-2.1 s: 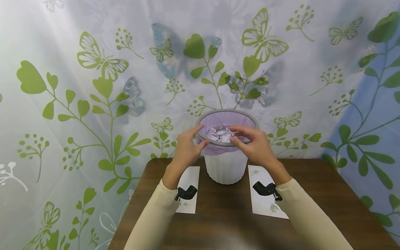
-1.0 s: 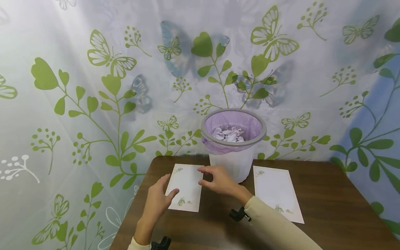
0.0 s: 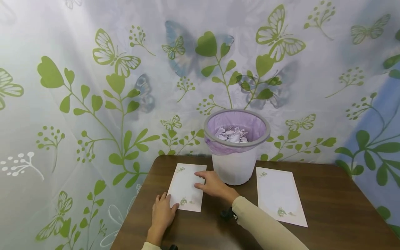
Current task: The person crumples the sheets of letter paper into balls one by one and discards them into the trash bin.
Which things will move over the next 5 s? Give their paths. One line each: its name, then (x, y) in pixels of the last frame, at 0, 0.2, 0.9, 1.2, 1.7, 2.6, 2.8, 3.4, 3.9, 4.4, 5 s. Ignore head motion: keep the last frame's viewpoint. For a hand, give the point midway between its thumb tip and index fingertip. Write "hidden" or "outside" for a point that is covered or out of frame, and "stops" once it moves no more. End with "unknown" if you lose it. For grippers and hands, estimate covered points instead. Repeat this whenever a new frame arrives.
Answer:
white letter paper with green decorations: (187, 187) (187, 187) (186, 193) (187, 193) (188, 193) (188, 195) (189, 197) (204, 197) (220, 198) (233, 187) (233, 192)
left hand: (176, 201) (177, 199) (175, 203) (175, 205) (175, 206) (172, 204) (170, 204) (178, 203) (190, 199) (203, 195) (226, 190)
right hand: (197, 180) (198, 178) (199, 174) (203, 178) (205, 180) (203, 181) (204, 181) (227, 183) (246, 183) (261, 179) (240, 192)

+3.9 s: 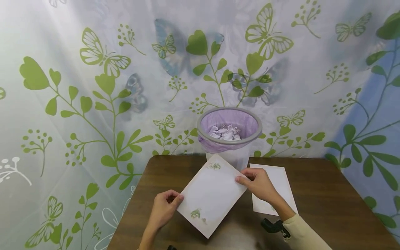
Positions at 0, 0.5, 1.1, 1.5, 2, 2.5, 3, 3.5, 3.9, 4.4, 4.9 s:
white letter paper with green decorations: (212, 195) (225, 184) (226, 189) (220, 186) (221, 187) (225, 195) (232, 210) (227, 202) (226, 198) (228, 200) (224, 189)
left hand: (185, 199) (197, 193) (220, 188) (219, 185) (215, 185) (217, 187) (225, 197) (221, 197) (220, 193) (225, 199) (221, 192)
right hand: (239, 180) (253, 175) (234, 189) (225, 195) (237, 181) (238, 184) (241, 192) (235, 182) (233, 188) (237, 190) (234, 182)

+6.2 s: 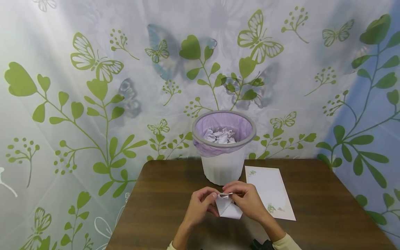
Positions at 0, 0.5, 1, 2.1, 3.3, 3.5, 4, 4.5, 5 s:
white letter paper with green decorations: (227, 206) (225, 201) (224, 202) (220, 199) (222, 200) (222, 200) (224, 202) (226, 206) (225, 206)
left hand: (222, 197) (223, 201) (224, 202) (221, 201) (221, 202) (220, 202) (223, 205) (226, 205) (226, 206)
right hand: (230, 195) (229, 188) (227, 197) (228, 194) (227, 195) (225, 199) (226, 200) (229, 203) (228, 204)

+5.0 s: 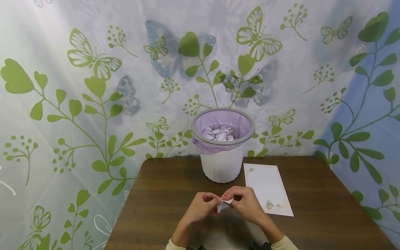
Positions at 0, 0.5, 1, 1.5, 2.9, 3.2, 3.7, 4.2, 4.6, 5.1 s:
white letter paper with green decorations: (224, 203) (221, 195) (222, 196) (220, 190) (219, 190) (218, 189) (218, 189) (218, 186) stops
left hand: (225, 203) (223, 200) (224, 199) (222, 196) (219, 187) (219, 188) (220, 189) (221, 187) (219, 185) (215, 184)
right hand: (227, 202) (226, 195) (225, 196) (223, 191) (220, 192) (221, 192) (221, 191) (221, 189) stops

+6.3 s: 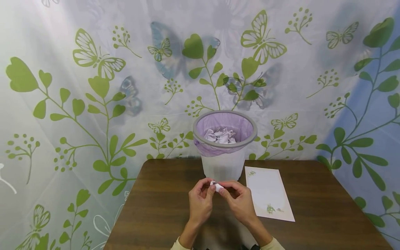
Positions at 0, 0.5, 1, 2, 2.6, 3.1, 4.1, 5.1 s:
white letter paper with green decorations: (217, 186) (216, 186) (216, 183) (218, 184) (219, 184) (220, 183) (223, 186) (221, 163)
left hand: (218, 184) (217, 184) (217, 182) (219, 182) (219, 182) (221, 183) (223, 188) (221, 165)
right hand: (222, 188) (221, 188) (220, 186) (220, 187) (222, 187) (226, 182) (228, 183) (228, 163)

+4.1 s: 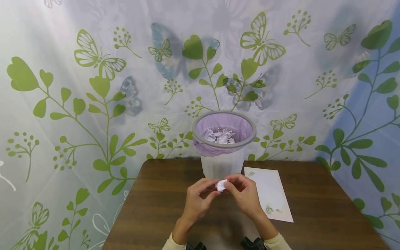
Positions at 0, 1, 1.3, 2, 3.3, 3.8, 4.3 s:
white letter paper with green decorations: (222, 185) (220, 163) (221, 149) (225, 131) hidden hidden hidden
left hand: (222, 188) (219, 164) (220, 152) (223, 132) (226, 141) (236, 159) (249, 173)
right hand: (227, 183) (227, 162) (228, 149) (231, 130) (253, 135) (269, 142) (274, 149)

